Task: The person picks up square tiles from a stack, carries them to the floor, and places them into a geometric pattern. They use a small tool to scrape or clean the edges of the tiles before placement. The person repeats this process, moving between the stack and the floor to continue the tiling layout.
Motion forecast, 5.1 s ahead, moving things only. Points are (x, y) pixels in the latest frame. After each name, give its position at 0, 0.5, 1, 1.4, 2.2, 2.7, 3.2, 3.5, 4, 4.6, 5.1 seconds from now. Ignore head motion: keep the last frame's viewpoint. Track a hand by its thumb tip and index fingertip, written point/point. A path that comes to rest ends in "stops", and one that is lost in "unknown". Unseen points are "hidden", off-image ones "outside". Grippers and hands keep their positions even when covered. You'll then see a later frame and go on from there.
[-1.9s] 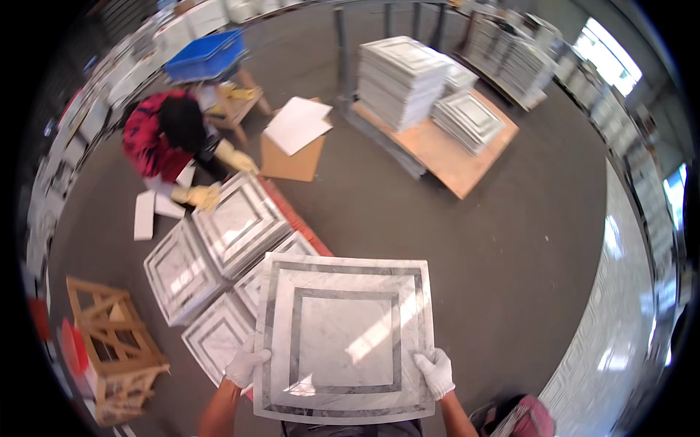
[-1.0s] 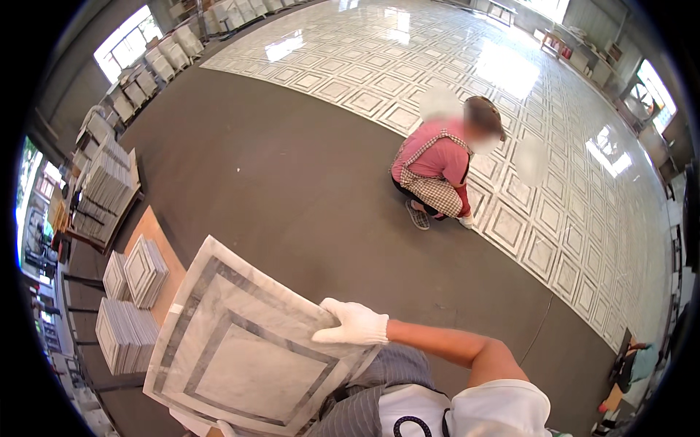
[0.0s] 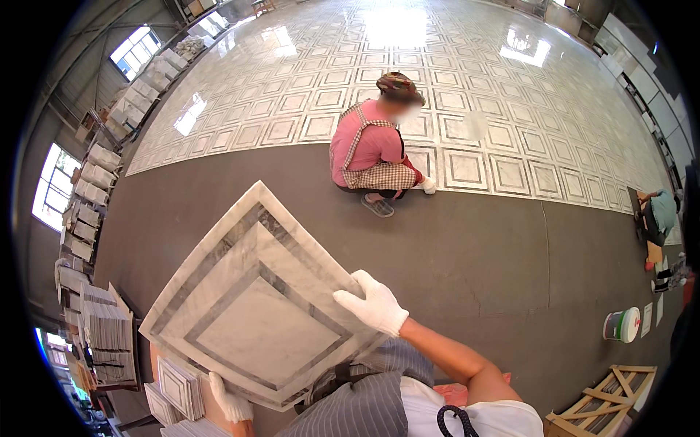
square white marble tile with grey borders: (266, 320) (252, 323) (251, 325) (250, 328) (249, 339) (248, 342) (261, 332) (285, 311) (315, 292) (320, 285) (302, 291)
left hand: (211, 376)/(217, 362) (206, 368)/(212, 357) (203, 368)/(210, 359) (203, 370)/(209, 361) (204, 377)/(210, 365) (205, 368)/(209, 359) (205, 367)/(210, 354) (222, 363)/(227, 350) (241, 356)/(245, 344) stops
right hand: (337, 294)/(347, 286) (320, 306)/(334, 298) (317, 313)/(331, 301) (315, 323)/(332, 311) (311, 335)/(327, 321) (320, 342)/(332, 332) (332, 335)/(348, 320) (375, 293)/(385, 282) (406, 263)/(411, 257) (412, 252)/(415, 248) unknown

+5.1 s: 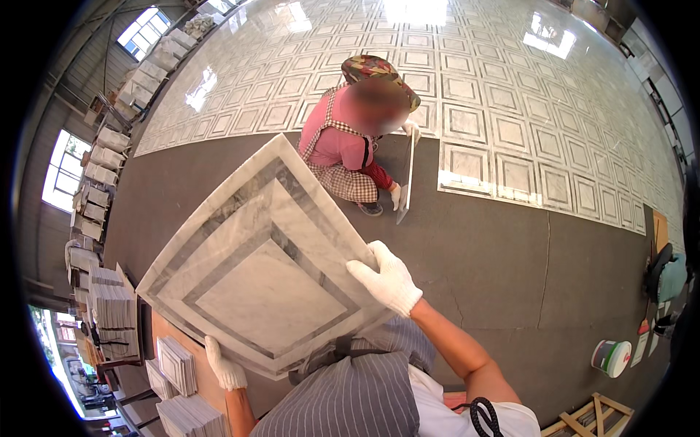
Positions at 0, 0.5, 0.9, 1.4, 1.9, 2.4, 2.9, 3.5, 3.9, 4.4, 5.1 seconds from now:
square white marble tile with grey borders: (268, 283) (269, 283) (269, 284) (269, 297) (266, 290) (277, 263) (262, 205) (292, 158) (330, 125) (309, 98) (289, 102)
left hand: (207, 339)/(213, 327) (209, 338)/(215, 328) (213, 344)/(216, 332) (217, 341)/(220, 333) (207, 333)/(210, 326) (216, 309)/(216, 302) (205, 226)/(208, 222) (221, 167)/(227, 162) (250, 120)/(253, 125) (240, 113)/(247, 120) (230, 128)/(237, 137)

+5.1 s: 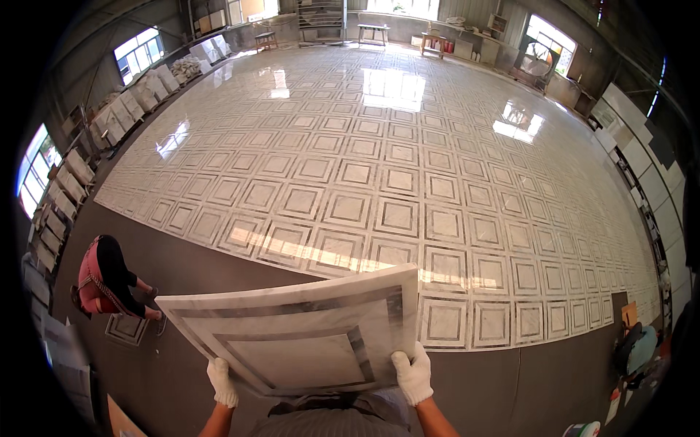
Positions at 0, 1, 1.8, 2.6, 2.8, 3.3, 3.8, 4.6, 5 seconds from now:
square white marble tile with grey borders: (301, 352) (234, 360) (142, 386) (107, 390) (102, 388) (99, 388) (128, 384) (155, 387) (153, 386)
left hand: (218, 356)/(223, 352) (195, 392)/(198, 388) outside (125, 424)/(130, 429) (121, 423)/(125, 427) (114, 419)/(118, 424) (138, 411)/(140, 412) (156, 407)/(161, 407) (147, 406)/(143, 411)
right hand: (392, 352)/(398, 351) (297, 340)/(305, 330) (133, 335)/(135, 330) (91, 350)/(92, 349) (87, 351)/(88, 348) (86, 356)/(89, 355) (120, 355)/(119, 356) (147, 362)/(153, 362) (149, 362)/(148, 361)

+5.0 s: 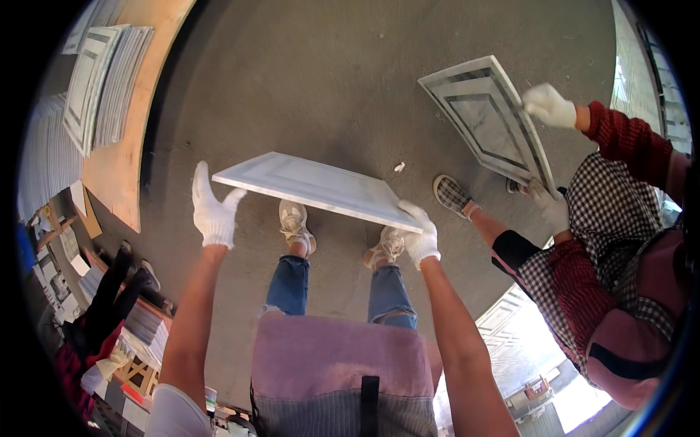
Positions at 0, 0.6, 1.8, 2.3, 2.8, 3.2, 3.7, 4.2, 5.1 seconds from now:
square white marble tile with grey borders: (319, 188) (330, 173) (323, 190) (324, 194) (321, 194) (322, 191) (318, 193) (320, 182) (322, 189)
small metal scraper blade: hidden (532, 139) (471, 176) (349, 188) (347, 184) (323, 190) (315, 197) (334, 191) (383, 208)
left hand: (240, 189)/(210, 165) (291, 172)/(287, 161) (290, 189)/(286, 182) (297, 190)/(289, 184) (295, 190)/(288, 185) (294, 187)/(288, 180) (292, 190)/(288, 183) (298, 181)/(291, 174) (297, 191)/(291, 180)
right hand: (397, 219)/(399, 205) (415, 203)/(428, 184) (477, 217)/(475, 209) (358, 200)/(348, 193) (365, 195)/(343, 190) (337, 194)/(328, 191) (329, 198)/(315, 197) (345, 188)/(331, 192) (391, 203)/(379, 206)

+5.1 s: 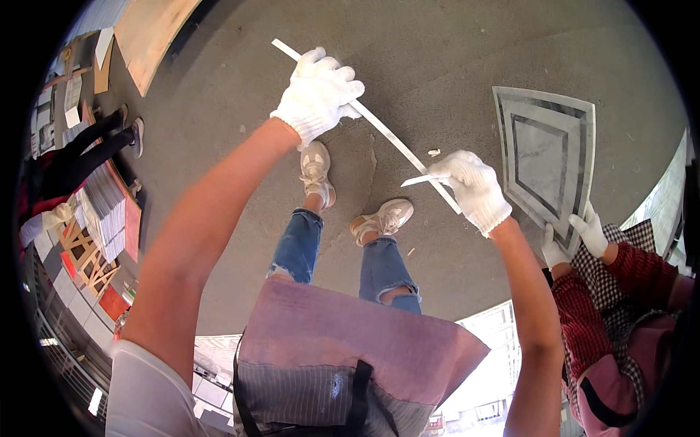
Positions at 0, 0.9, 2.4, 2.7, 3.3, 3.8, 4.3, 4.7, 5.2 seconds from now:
square white marble tile with grey borders: (375, 122) (380, 129) (387, 127) (387, 125) (386, 126) (387, 126) (391, 125) (384, 121) (383, 122)
small metal scraper blade: (419, 179) (429, 190) (444, 202) (432, 188) (445, 203) (457, 236) (464, 199) (469, 195) (454, 179)
left hand: (346, 111)/(348, 95) (358, 114)/(353, 101) (361, 109)/(356, 95) stops
right hand: (444, 176)/(432, 172) (452, 189)/(446, 187) (465, 203)/(458, 200) (460, 189)/(449, 184) (465, 204)/(458, 199) (473, 231)/(467, 227) (463, 218)/(472, 203) (456, 209)/(475, 197) (440, 196)/(460, 184)

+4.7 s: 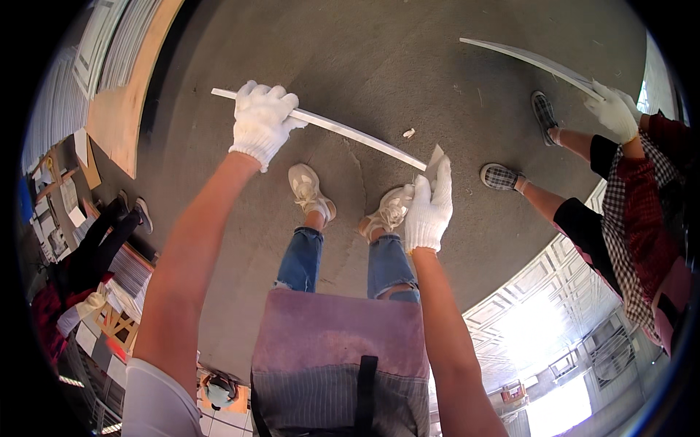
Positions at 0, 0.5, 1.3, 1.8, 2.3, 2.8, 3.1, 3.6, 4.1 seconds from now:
square white marble tile with grey borders: (326, 125) (324, 126) (318, 124) (314, 124) (323, 128) (323, 126) (320, 127) (309, 129) (310, 126)
small metal scraper blade: (435, 161) (412, 151) (360, 124) (420, 163) (449, 182) (440, 168) (370, 136) (365, 144) (279, 103)
left hand: (298, 119)/(290, 109) (297, 122)/(290, 111) (299, 121)/(290, 112) (296, 126)/(290, 112) (293, 126)/(287, 112) (292, 125)/(288, 110) (291, 129)/(285, 116) (234, 119)/(231, 105) (237, 113)/(233, 100)
right hand: (425, 180)/(445, 161) (402, 173)/(421, 153) (345, 145)/(369, 127) (397, 177)/(425, 166) (432, 194)/(455, 184) (420, 183)/(442, 170) (359, 161)/(381, 139) (345, 163)/(368, 148) (264, 122)/(290, 104)

